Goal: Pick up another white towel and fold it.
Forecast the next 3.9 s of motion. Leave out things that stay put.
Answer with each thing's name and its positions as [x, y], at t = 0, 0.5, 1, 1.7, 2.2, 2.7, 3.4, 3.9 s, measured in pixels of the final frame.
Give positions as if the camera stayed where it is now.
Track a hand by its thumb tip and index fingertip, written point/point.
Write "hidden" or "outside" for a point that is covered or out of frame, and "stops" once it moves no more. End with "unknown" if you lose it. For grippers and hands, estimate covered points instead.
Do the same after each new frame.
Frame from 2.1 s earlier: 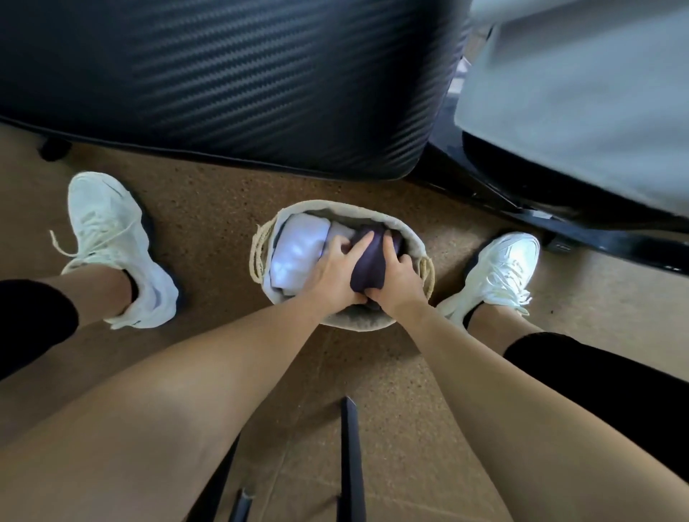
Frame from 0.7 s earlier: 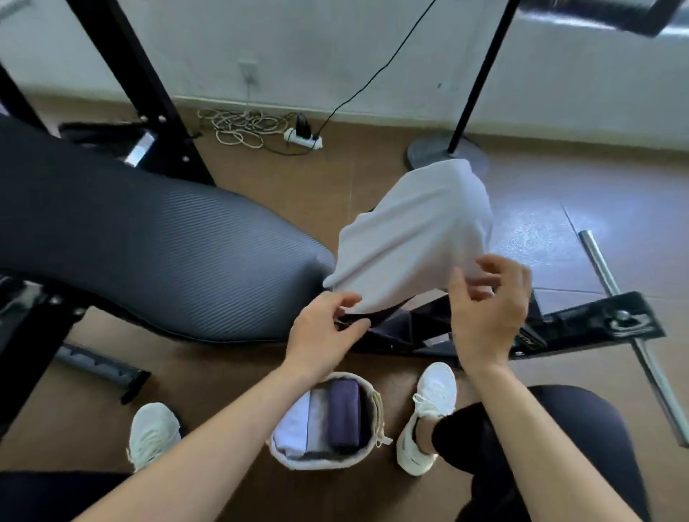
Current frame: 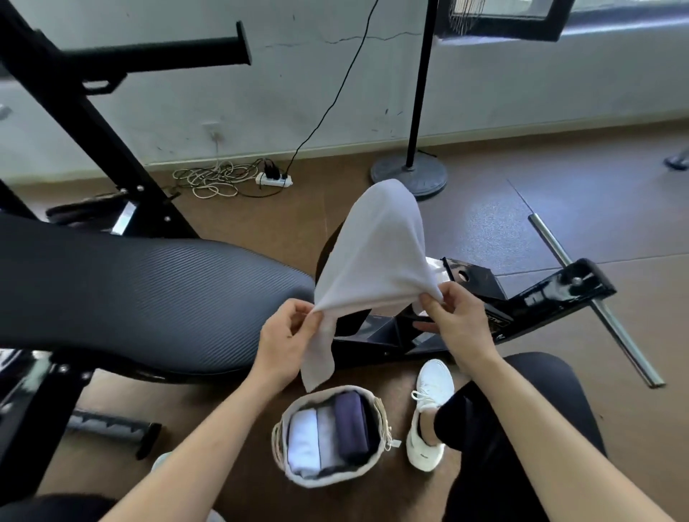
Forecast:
white towel: [375, 264] [323, 363] [326, 492] [300, 441] [302, 410] [313, 427] [301, 468] [330, 416]
left hand: [319, 314]/[318, 316] [222, 401]/[224, 408] [272, 494]/[271, 467] [202, 441]/[206, 449] [195, 439]/[203, 450] [236, 458]/[241, 439] [256, 481]/[261, 448] [228, 497]/[240, 464]
right hand: [422, 297]/[426, 303] [378, 392]/[382, 393] [266, 494]/[272, 498] [320, 471]/[324, 464] [330, 388]/[335, 379] [306, 424]/[301, 409] [276, 464]/[270, 465] [317, 411]/[314, 421]

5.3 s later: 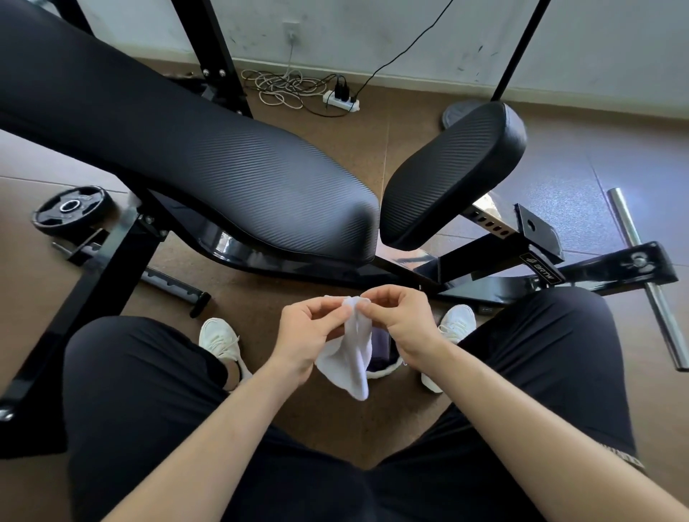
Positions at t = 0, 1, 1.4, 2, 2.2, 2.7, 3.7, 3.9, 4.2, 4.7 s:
white towel: [349, 350] [333, 344] [346, 342] [327, 333] [306, 315] [331, 313] [331, 316] [329, 304] [333, 299] [350, 309]
left hand: [347, 309]/[351, 302] [341, 301]/[339, 299] [338, 320]/[337, 315] [301, 296]/[303, 293] [276, 280]/[277, 277] [266, 281]/[267, 280] [257, 282]/[257, 281] [252, 278]/[253, 278] [244, 278]/[246, 277] [286, 286]/[286, 288]
right hand: [358, 304]/[360, 303] [359, 306]/[347, 288] [351, 319]/[345, 311] [362, 317]/[368, 316] [375, 312]/[375, 312] [420, 284]/[409, 280] [412, 294]/[413, 299] [410, 283]/[413, 280] [410, 271]/[409, 274] [406, 262]/[407, 269]

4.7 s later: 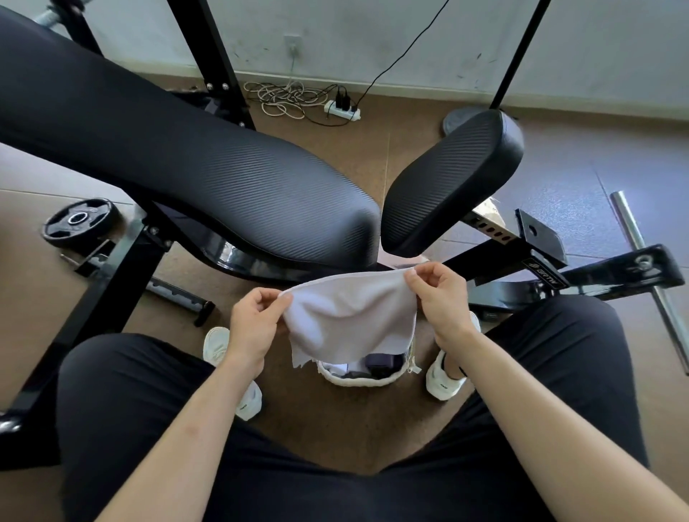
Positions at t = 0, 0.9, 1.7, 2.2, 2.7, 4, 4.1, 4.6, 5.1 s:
white towel: [351, 317] [350, 335] [365, 329] [344, 322] [342, 350] [385, 295] [379, 291] [357, 305] [341, 323]
left hand: [287, 295]/[288, 298] [340, 305]/[360, 300] [328, 322]/[326, 316] [332, 307]/[334, 299] [331, 299]/[340, 298] [311, 310]/[314, 313] [300, 292]/[307, 293] [298, 289]/[303, 298] [325, 299]/[324, 305]
right hand: [406, 270]/[407, 277] [347, 313]/[359, 299] [381, 297]/[380, 292] [370, 321]/[364, 298] [349, 323]/[332, 307] [464, 258]/[450, 245] [465, 264]/[450, 249] [414, 288]/[402, 269] [356, 326]/[345, 301]

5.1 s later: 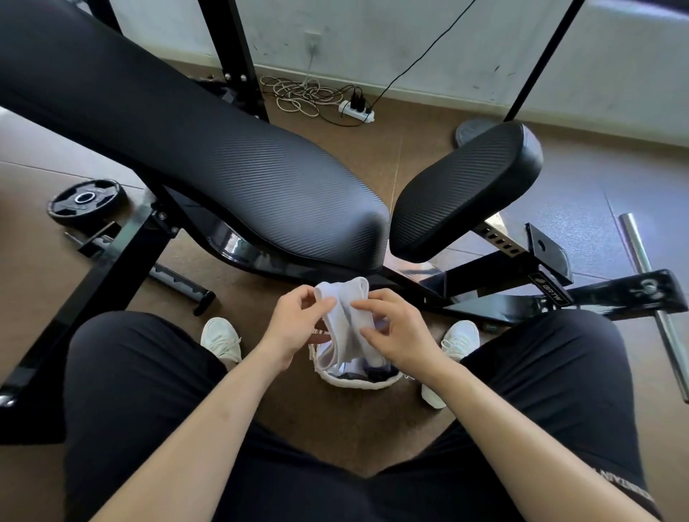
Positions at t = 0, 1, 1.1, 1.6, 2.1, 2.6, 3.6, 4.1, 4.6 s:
white towel: [347, 323] [359, 338] [359, 332] [370, 291] [368, 303] [366, 307] [380, 298] [369, 320] [349, 299]
left hand: [333, 298]/[330, 304] [337, 302]/[351, 286] [333, 297]/[344, 282] [354, 307]/[333, 257] [353, 329]/[355, 275] [340, 334]/[346, 278] [363, 350]/[380, 292] [378, 344]/[377, 282] [352, 321]/[356, 265]
right hand: [362, 327]/[352, 301] [372, 314]/[352, 296] [376, 308]/[359, 287] [397, 293]/[406, 258] [379, 312]/[392, 269] [387, 321]/[371, 282] [379, 289]/[381, 271] [377, 293]/[379, 264] [357, 329]/[360, 267]

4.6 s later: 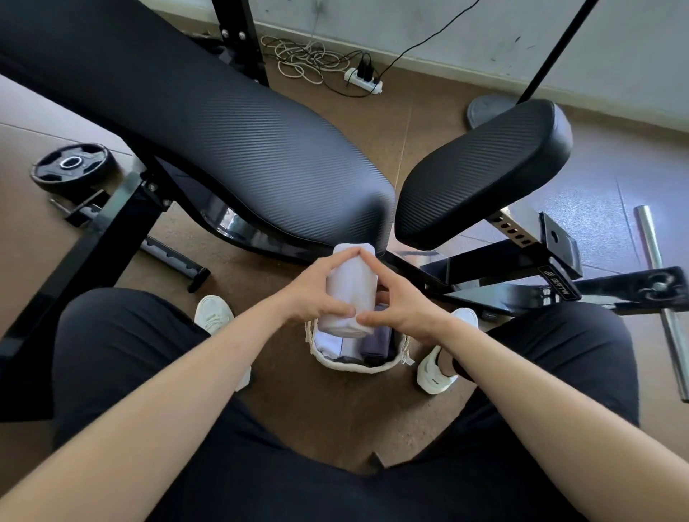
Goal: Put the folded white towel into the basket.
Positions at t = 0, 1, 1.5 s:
white towel: [351, 288] [351, 321] [351, 325]
left hand: [354, 312]/[360, 251] [349, 341]/[349, 310] [347, 347]/[350, 315]
right hand: [359, 321]/[364, 254] [350, 339]/[353, 318] [355, 344]/[361, 310]

